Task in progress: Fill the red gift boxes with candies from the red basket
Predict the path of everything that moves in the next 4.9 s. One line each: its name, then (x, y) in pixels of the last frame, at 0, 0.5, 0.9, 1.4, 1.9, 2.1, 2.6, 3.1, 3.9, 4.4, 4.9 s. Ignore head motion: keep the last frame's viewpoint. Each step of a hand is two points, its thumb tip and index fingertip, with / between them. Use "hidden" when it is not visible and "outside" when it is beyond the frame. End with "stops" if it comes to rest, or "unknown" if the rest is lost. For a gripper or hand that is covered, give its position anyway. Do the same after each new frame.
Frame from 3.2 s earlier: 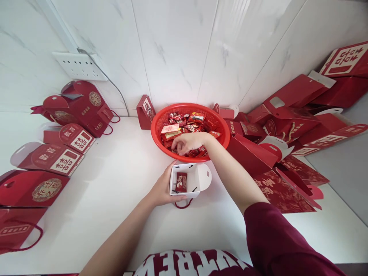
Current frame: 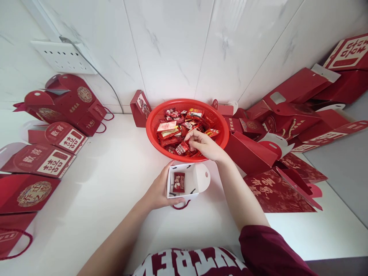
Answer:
small red wrapped candy: hidden hidden hidden hidden hidden hidden hidden (188, 161) (188, 187) stops
right hand: (190, 144)/(186, 141) (180, 152)/(174, 156) (169, 132)/(167, 132) (167, 141)/(168, 138) unknown

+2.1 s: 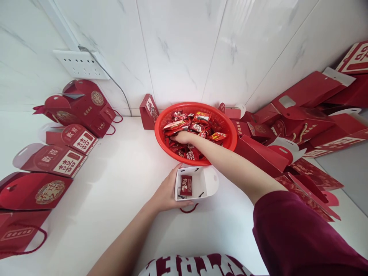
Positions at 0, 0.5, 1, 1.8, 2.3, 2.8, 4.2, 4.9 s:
small red wrapped candy: hidden hidden (197, 163) (197, 189) (197, 189) (197, 189) (197, 189) hidden
right hand: (168, 138)/(171, 137) (173, 137)/(172, 134) (196, 156)/(189, 155) unknown

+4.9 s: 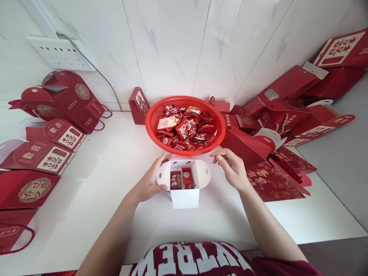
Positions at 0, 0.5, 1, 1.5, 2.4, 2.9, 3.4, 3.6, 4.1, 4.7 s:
red gift box with cord handle: (183, 179) (185, 180) (188, 182) (186, 188) (184, 188) (182, 196) (131, 194) (80, 172) (9, 113) (17, 113)
left hand: (170, 184)/(168, 154) (175, 203)/(181, 166) (180, 207)/(181, 162) (175, 207)/(182, 171) (180, 190)/(182, 173) (189, 207)/(193, 177) (136, 198)/(132, 175) (80, 172)/(61, 151) (38, 116)/outside (47, 118)/(19, 110)
right hand: (218, 157)/(213, 157) (200, 199)/(200, 163) (202, 201)/(206, 159) (199, 190)/(203, 158) (197, 198)/(193, 182) (190, 196)/(185, 185) (195, 191)/(188, 182) (196, 189)/(189, 182) (195, 187)/(188, 185) (195, 187)/(188, 186)

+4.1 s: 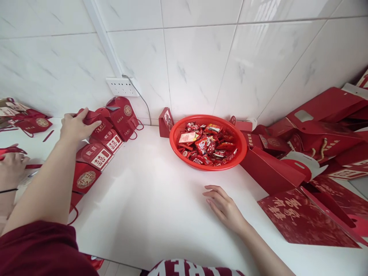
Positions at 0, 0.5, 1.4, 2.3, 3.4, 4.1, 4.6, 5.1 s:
red gift box with cord handle: (90, 123) (93, 123) hidden (186, 186) (92, 116) (95, 119) (84, 118) (79, 125)
left hand: (103, 125)/(86, 115) (107, 127)/(94, 121) unknown
right hand: (211, 201)/(204, 197) (211, 201)/(204, 199) (211, 203)/(204, 201) (212, 211)/(208, 198) (215, 203)/(209, 195) stops

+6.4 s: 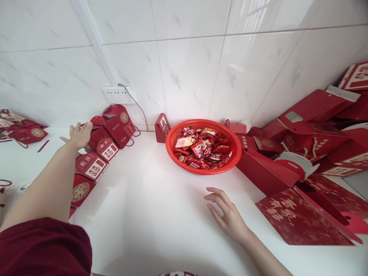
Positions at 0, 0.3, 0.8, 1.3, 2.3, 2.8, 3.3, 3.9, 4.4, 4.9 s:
red gift box with rounded flaps: (313, 144) (313, 144) (313, 144) (313, 144) (201, 219) (200, 227) (204, 229) (199, 218) (191, 206) (195, 200)
left hand: (94, 123)/(88, 121) (127, 133)/(115, 113) (189, 208)/(198, 191) (186, 202)/(191, 186) (187, 191)/(195, 184) (201, 212)/(206, 198) (202, 223)/(208, 218) (198, 232)/(199, 203) (171, 198)/(177, 193) (181, 190)/(187, 179)
right hand: (212, 206)/(205, 200) (234, 195)/(229, 186) outside (331, 136)/(325, 131) (225, 197)/(223, 188) (204, 207)/(200, 204) (206, 202)/(208, 212) (215, 204)/(208, 209) (210, 216)/(200, 190) (211, 204)/(202, 182)

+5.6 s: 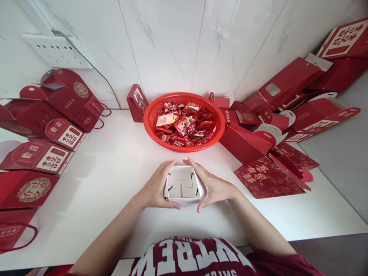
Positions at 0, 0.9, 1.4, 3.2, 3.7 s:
red gift box with rounded flaps: (183, 185) (179, 172) (179, 176) (177, 173) (177, 172)
left hand: (180, 210)/(176, 161) (182, 186)/(176, 162) (181, 195)/(181, 165) (176, 191)/(174, 160) (176, 188)/(174, 158)
right hand: (198, 214)/(191, 157) (188, 181)/(189, 154) (193, 110)/(191, 108) (175, 117)/(177, 114) unknown

